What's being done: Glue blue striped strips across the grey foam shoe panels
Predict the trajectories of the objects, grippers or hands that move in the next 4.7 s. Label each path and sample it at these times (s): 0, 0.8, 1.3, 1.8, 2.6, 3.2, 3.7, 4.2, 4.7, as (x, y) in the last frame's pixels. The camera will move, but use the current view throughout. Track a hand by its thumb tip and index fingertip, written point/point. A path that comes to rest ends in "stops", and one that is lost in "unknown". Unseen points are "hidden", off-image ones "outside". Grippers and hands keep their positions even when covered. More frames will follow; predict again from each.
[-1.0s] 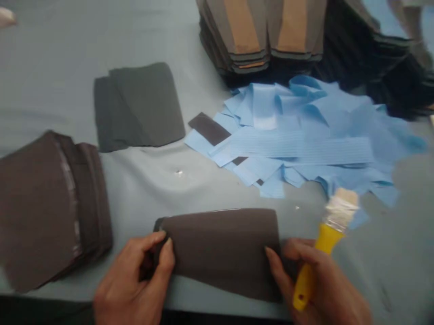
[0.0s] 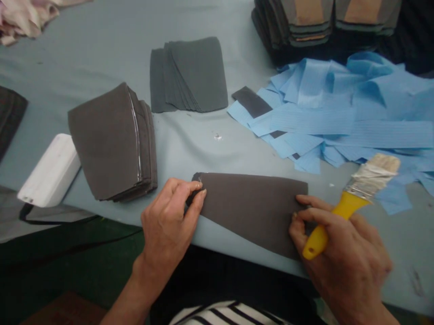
yellow-handled glue brush: (348, 206) (334, 206) (336, 213) (298, 199) (329, 198) (323, 198) (322, 202) stops
left hand: (200, 191)/(201, 190) (228, 208)/(232, 199) (243, 206)/(251, 195) (242, 207)/(251, 195) (246, 207)/(252, 195) (244, 208)/(252, 196) (278, 226)/(280, 194) (271, 232)/(266, 188) (224, 207)/(225, 173)
right hand: (302, 212)/(300, 217) (306, 212)/(297, 215) (303, 217)/(297, 220) (251, 223)/(268, 210) (277, 249)/(303, 213) (273, 229)/(288, 217) (287, 219)/(292, 218) (283, 222)/(290, 219) (282, 220)/(292, 222)

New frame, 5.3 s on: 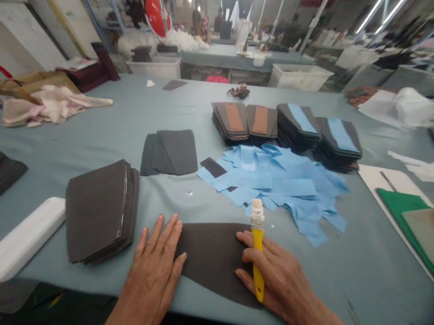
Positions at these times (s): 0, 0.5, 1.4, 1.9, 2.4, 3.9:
yellow-handled glue brush: (258, 246) (259, 245) (199, 240) (204, 236) (202, 252) (317, 272)
left hand: (180, 255)/(185, 224) (200, 276)/(209, 264) (206, 285)/(209, 262) (211, 291)/(210, 264) (208, 287)/(209, 261) (206, 286)/(210, 261)
right hand: (243, 262)/(245, 265) (247, 256)/(245, 263) (196, 226)/(197, 246) (195, 226)/(197, 238) (194, 241)/(197, 255) (322, 250)/(312, 273)

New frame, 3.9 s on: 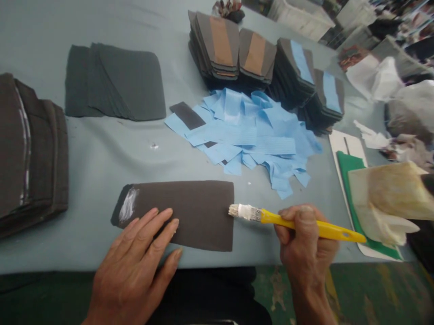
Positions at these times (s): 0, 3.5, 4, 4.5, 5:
yellow-handled glue brush: (288, 222) (315, 116) (347, 229) (303, 236) (322, 239)
blue striped strip: (234, 135) (243, 129) (249, 198) (234, 238) (235, 250)
left hand: (173, 244)/(178, 221) (247, 271)/(240, 208) (225, 265)/(253, 218) (224, 235)/(239, 220) (236, 237)/(242, 224)
right hand: (300, 203)/(281, 222) (269, 121)/(270, 116) (280, 226)/(277, 233) (263, 254)/(261, 255) (245, 278)/(270, 256)

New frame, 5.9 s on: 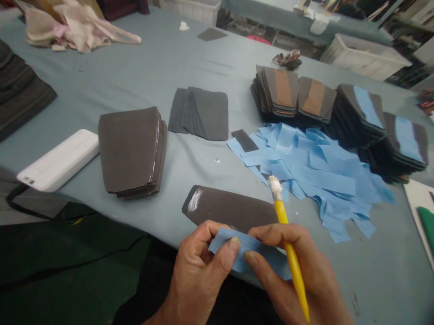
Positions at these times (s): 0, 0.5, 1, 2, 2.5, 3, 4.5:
yellow-handled glue brush: (287, 239) (245, 212) (231, 196) (227, 193) (227, 191) stops
blue striped strip: (248, 252) (214, 229) (207, 211) (205, 208) stops
left hand: (244, 238)/(233, 249) (202, 235)/(209, 232) (195, 237)/(200, 227) (193, 235)/(200, 229) stops
right hand: (253, 246)/(264, 248) (224, 222)/(225, 227) (215, 206)/(217, 207) (213, 203)/(214, 205) (210, 202)/(216, 204) (211, 203)/(217, 203) (210, 204)/(212, 204)

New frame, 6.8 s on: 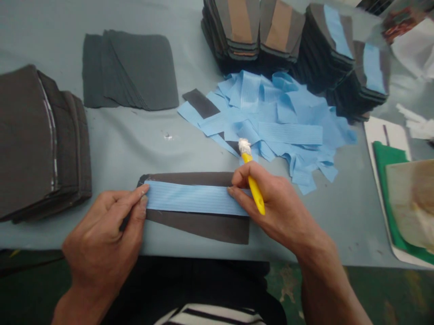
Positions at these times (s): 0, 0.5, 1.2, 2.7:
yellow-handled glue brush: (251, 174) (266, 177) (269, 177) (230, 184)
right hand: (235, 190)/(236, 189) (244, 191)/(248, 193) (246, 189)/(251, 194) (219, 200)/(213, 208)

